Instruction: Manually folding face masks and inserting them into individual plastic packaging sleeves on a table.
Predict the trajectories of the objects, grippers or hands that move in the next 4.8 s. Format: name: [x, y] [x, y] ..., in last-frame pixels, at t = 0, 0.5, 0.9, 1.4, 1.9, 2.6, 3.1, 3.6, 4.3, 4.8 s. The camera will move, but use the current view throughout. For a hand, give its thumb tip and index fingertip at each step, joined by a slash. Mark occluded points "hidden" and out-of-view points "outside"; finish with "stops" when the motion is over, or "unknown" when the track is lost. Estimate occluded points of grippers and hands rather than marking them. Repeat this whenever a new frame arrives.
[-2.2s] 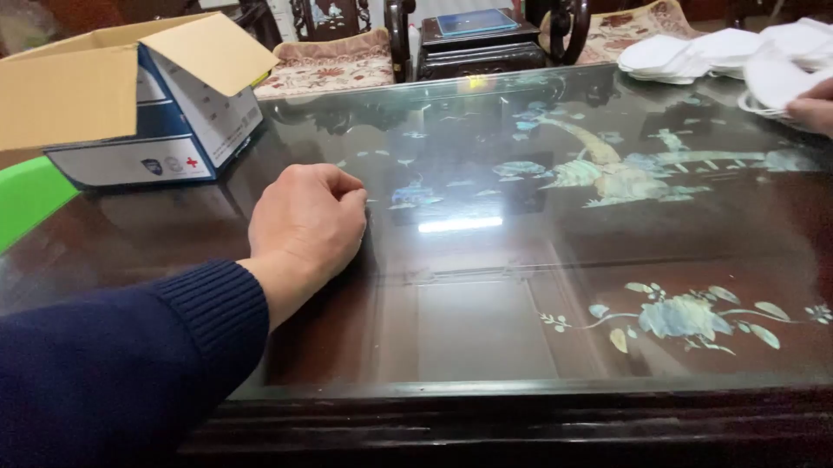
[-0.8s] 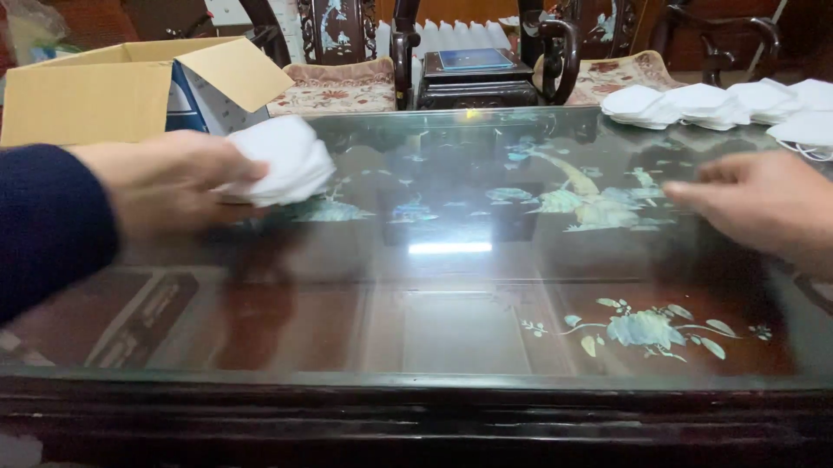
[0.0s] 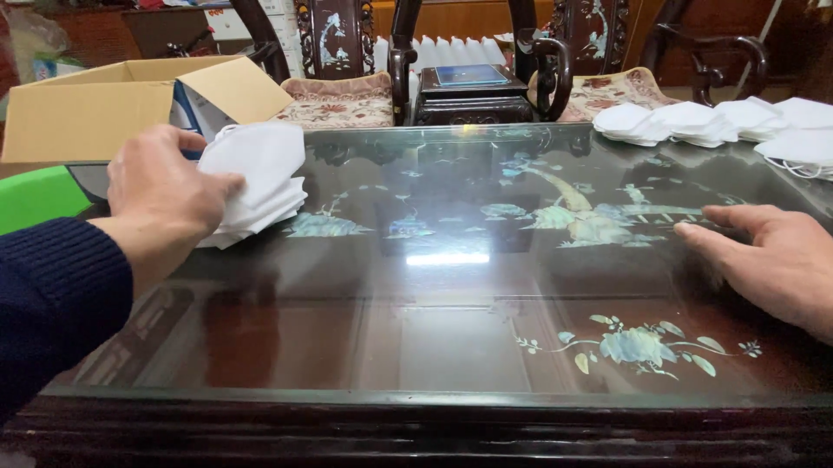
stack of white face masks: [255, 189] [274, 207] stops
blue and white plastic sleeve: hidden hidden hidden hidden hidden hidden hidden [743, 231] [661, 216] [634, 256]
white face mask: [254, 156] [282, 144] [535, 155] [530, 199] [539, 192] [523, 218] [522, 223] [526, 224] [564, 213] [536, 245]
left hand: [244, 185]/[208, 154] [252, 153]/[247, 158] [505, 144]/[497, 164] [518, 211]/[519, 210] [510, 222]/[519, 215] [509, 206]/[496, 215] [508, 212]/[494, 220] [510, 215]/[506, 219] [551, 203]/[554, 203] [528, 219]/[535, 221]
right hand: [680, 228]/[704, 214] [681, 217]/[708, 203] [562, 147]/[563, 142] [551, 204]/[549, 215] [568, 207]/[541, 213] unknown

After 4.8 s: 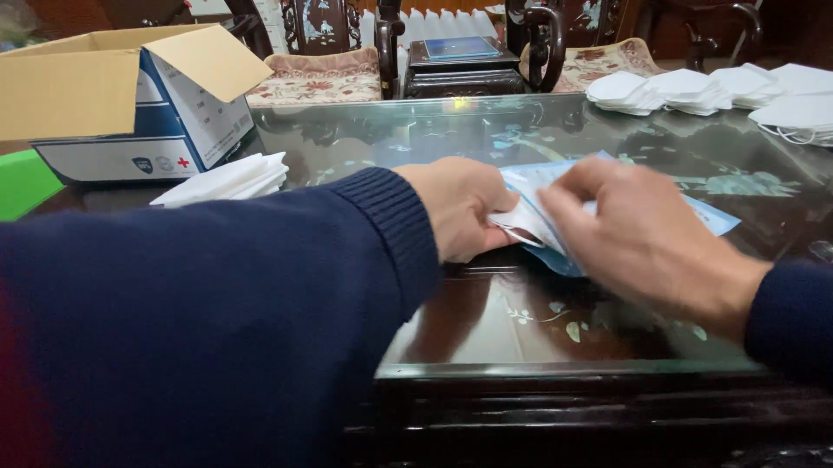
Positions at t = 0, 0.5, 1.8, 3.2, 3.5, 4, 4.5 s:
blue and white plastic sleeve: [612, 208] [619, 218] [606, 203] [741, 218] stops
white face mask: hidden hidden hidden [241, 75] [497, 122] [513, 166] [535, 173]
left hand: [515, 192]/[523, 194] [574, 228]/[547, 227] [480, 204]/[492, 206] [224, 95]/[226, 77] [460, 112]/[450, 128] [499, 194]/[503, 194] [497, 200]/[519, 192]
right hand: [548, 196]/[561, 209] [588, 174]/[588, 154] [571, 208]/[592, 238] [769, 85]/[752, 103] [523, 105]/[511, 128] [525, 194]/[518, 205] [557, 158]/[521, 183]

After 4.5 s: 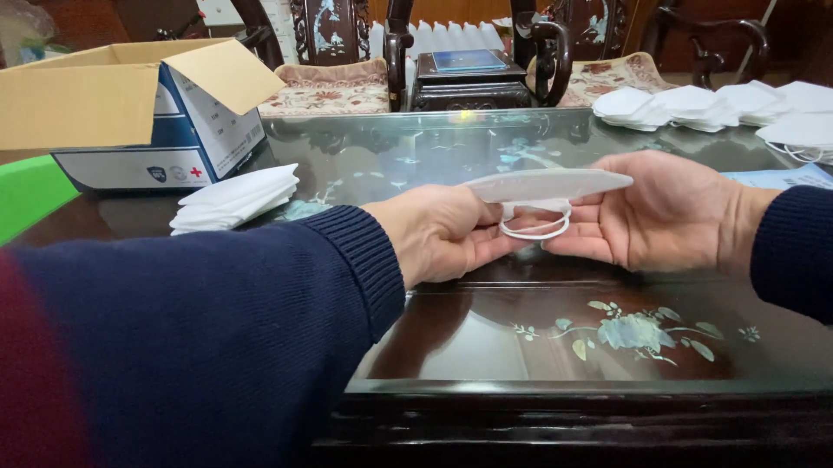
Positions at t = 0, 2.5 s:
blue and white plastic sleeve: [778, 179] [606, 241]
left hand: [506, 212]/[527, 204] [559, 243]/[545, 237]
right hand: [566, 171]/[530, 196] [591, 188]/[579, 173]

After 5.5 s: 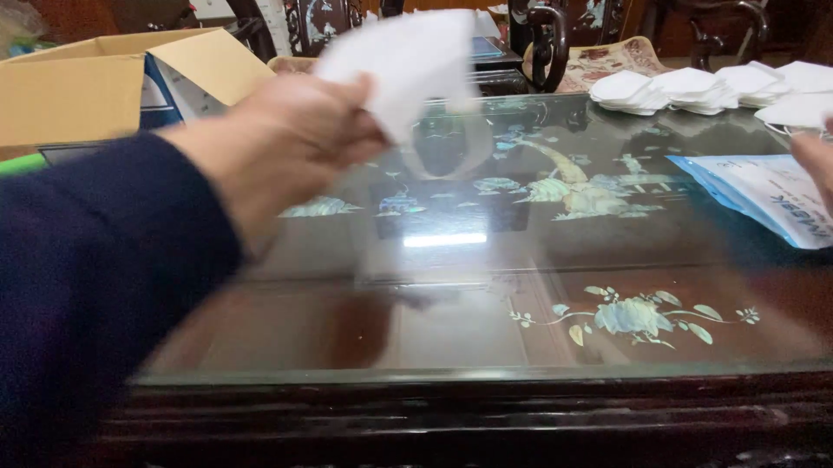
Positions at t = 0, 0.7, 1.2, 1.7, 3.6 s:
blue and white plastic sleeve: [765, 195] [765, 195] [765, 195] hidden [576, 215]
white face mask: [401, 68] [509, 159] [512, 147] [516, 172] [506, 211]
left hand: [359, 95]/[354, 92] [500, 187]/[504, 191] [499, 204]/[512, 201] [454, 158]/[504, 168] [489, 192]/[511, 178]

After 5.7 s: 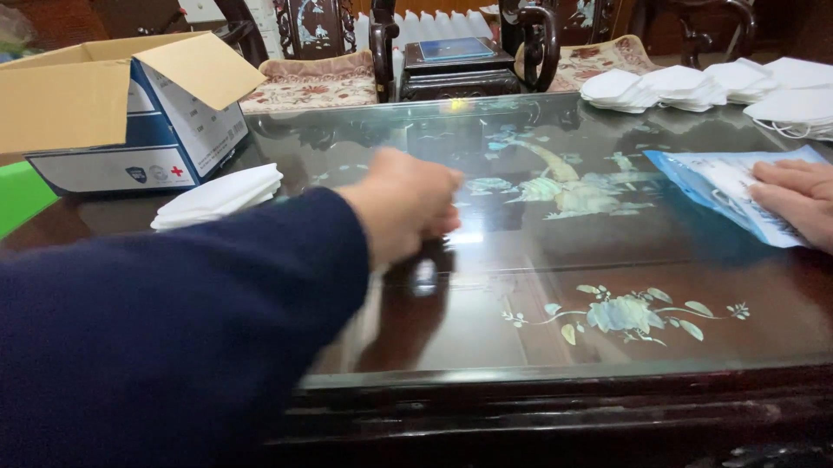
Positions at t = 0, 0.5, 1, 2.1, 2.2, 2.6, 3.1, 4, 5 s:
blue and white plastic sleeve: [745, 191] [746, 196] [746, 196] [746, 196] [746, 196] hidden hidden hidden [672, 184]
white face mask: hidden [234, 189] [236, 189] [269, 83] [337, 63] [520, 154] [511, 175] [520, 191] [524, 190]
left hand: [416, 188]/[444, 193] [235, 213]/[171, 212] [237, 214]/[175, 210] [255, 115]/[235, 108] [316, 88]/[304, 100] [497, 159]/[508, 175] [499, 189]/[504, 189] [471, 139]/[498, 163] [504, 189]/[512, 176]

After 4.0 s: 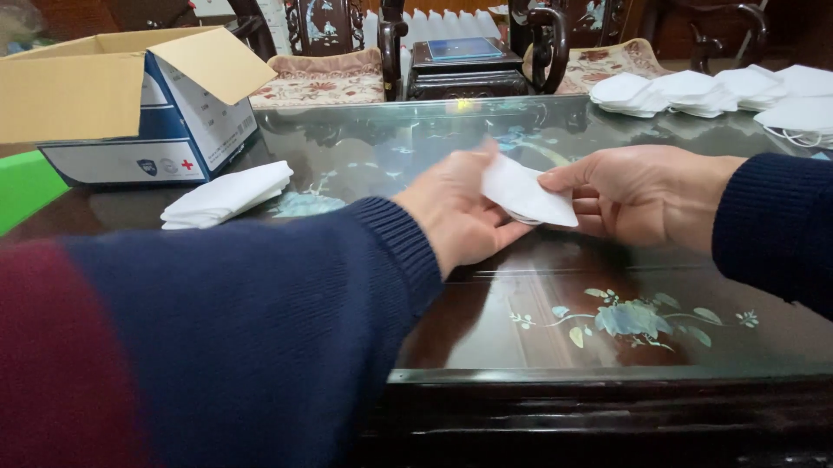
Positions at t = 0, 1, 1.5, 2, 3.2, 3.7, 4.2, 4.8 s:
blue and white plastic sleeve: hidden [681, 189] [577, 227] [604, 231] [596, 230] [625, 213] [763, 207] [761, 205]
white face mask: [527, 192] [531, 192] [526, 214] hidden hidden hidden hidden hidden
left hand: [479, 140]/[505, 164] [511, 190]/[518, 178] [512, 208]/[511, 188] [562, 224]/[549, 225] [547, 242]/[532, 228] [473, 200]/[461, 209] [390, 166]/[382, 159] [241, 216]/[194, 195]
right hand: [538, 186]/[540, 182] [700, 169]/[702, 189] [553, 164]/[563, 189] [592, 183]/[587, 158] [576, 195]/[543, 185] [635, 206]/[630, 178] [782, 193]/[784, 172] [778, 196]/[784, 174]

